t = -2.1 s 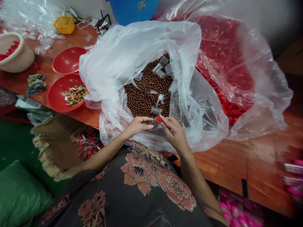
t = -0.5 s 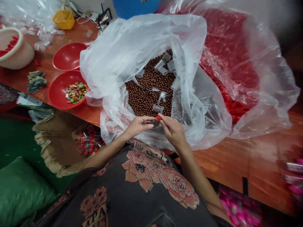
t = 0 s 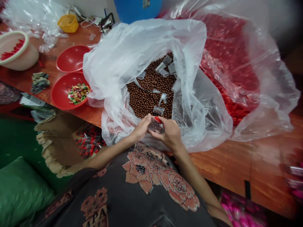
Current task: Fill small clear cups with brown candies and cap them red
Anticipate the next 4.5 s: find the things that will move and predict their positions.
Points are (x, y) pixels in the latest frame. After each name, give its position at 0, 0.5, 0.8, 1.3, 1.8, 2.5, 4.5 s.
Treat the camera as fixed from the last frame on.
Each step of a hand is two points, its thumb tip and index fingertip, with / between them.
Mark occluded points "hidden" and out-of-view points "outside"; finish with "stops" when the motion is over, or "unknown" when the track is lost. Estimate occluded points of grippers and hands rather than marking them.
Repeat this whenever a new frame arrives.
small clear cup: (155, 126) (145, 121) (145, 123) (150, 130) (147, 127) (152, 131) (101, 113)
red plastic cap: (158, 120) (147, 114) (148, 117) (152, 124) (151, 122) (154, 125) hidden
left hand: (152, 114)/(155, 120) (140, 109)/(151, 114) (141, 110)/(153, 116) (151, 117)/(156, 129) (149, 115)/(158, 117) (154, 116)/(156, 127) (155, 116)/(154, 116)
right hand: (151, 130)/(156, 117) (159, 119)/(156, 119) (160, 117)/(159, 114) (154, 128)/(151, 115) (160, 125)/(161, 123) (148, 136)/(153, 120) unknown

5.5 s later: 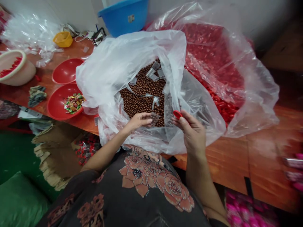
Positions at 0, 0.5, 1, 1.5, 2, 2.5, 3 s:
small clear cup: (153, 118) (153, 123) (153, 123) (150, 124) (148, 125) (150, 126) (148, 133)
red plastic cap: (178, 115) (157, 119) (160, 117) (160, 118) (153, 121) (154, 121) (149, 127)
left hand: (153, 121)/(155, 116) (152, 126)/(153, 120) (152, 127)/(154, 121) (149, 127)/(150, 122) (149, 128)/(151, 121) (150, 128)/(152, 122) (147, 120)/(154, 119)
right hand: (180, 118)/(181, 110) (161, 119)/(159, 110) (163, 119)/(161, 110) (163, 120)/(161, 110) (156, 127)/(151, 118) (152, 132)/(153, 118) (146, 139)/(148, 124)

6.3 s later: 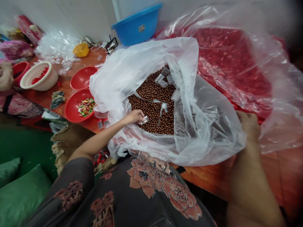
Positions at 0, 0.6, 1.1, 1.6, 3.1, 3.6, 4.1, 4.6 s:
small clear cup: (143, 120) (157, 115) (154, 117) (157, 128) (154, 135) (153, 132) (152, 135) (151, 139)
red plastic cap: hidden hidden (288, 127) (170, 117) (157, 132) (153, 125) (153, 126) (153, 132)
left hand: (146, 121)/(144, 117) (158, 118)/(157, 113) (154, 121)/(153, 114) (156, 132)/(159, 124) (157, 138)/(161, 132) (156, 135)/(159, 130) (147, 120)/(158, 127) (152, 125)/(157, 127)
right hand: (232, 115)/(233, 114) (241, 117)/(246, 118) (275, 138)/(289, 129) (171, 123)/(168, 113) (163, 128)/(160, 129) (159, 134)/(155, 123) (153, 140)/(155, 125) (149, 144)/(154, 126)

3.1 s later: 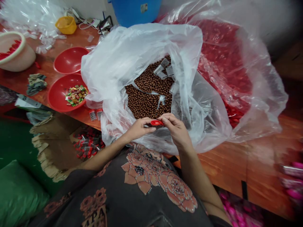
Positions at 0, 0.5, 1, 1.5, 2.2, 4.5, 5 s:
small clear cup: (152, 127) (152, 124) (151, 126) (150, 130) (95, 120) hidden hidden
red plastic cap: (156, 123) (153, 117) (153, 118) (152, 123) (93, 115) hidden hidden
small clear cup: hidden hidden hidden hidden hidden (150, 95) (146, 103)
small clear cup: hidden hidden hidden hidden hidden (145, 103) (139, 102)
left hand: (156, 129)/(160, 123) (155, 126)/(158, 121) (147, 111)/(157, 118) (152, 116)/(156, 118) (97, 110)/(102, 107) (150, 98)/(152, 90) (141, 119)/(142, 118)
right hand: (163, 119)/(160, 120) (158, 126)/(155, 114) (151, 131)/(155, 116) (147, 135)/(155, 118) (141, 136)/(143, 120) unknown

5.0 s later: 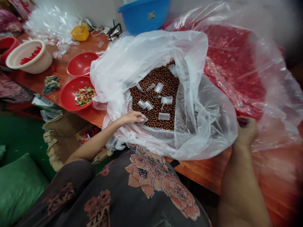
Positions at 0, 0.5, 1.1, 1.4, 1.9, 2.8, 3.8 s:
small clear cup: (143, 119) (149, 120) (155, 118) (151, 118) (155, 119) (154, 122) (154, 125)
red plastic cap: hidden (273, 139) (188, 131) (179, 129) (170, 122) (165, 117) (158, 121)
left hand: (144, 121)/(146, 120) (148, 121)/(149, 119) (152, 121)/(155, 116) (149, 120)/(152, 117) (155, 123)/(157, 116) (152, 125)/(154, 119) (154, 122)/(156, 120)
right hand: (231, 120)/(239, 117) (254, 141)/(280, 131) (179, 131)/(183, 128) (170, 127)/(172, 123) (166, 125)/(171, 117) (165, 121)/(162, 113) (151, 132)/(156, 116)

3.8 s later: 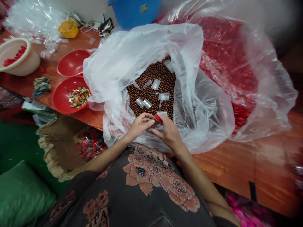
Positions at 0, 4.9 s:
small clear cup: (154, 123) (100, 117)
red plastic cap: (158, 118) (103, 112)
small clear cup: (147, 103) (155, 110)
left hand: (154, 120)/(155, 117) (154, 113)/(153, 108)

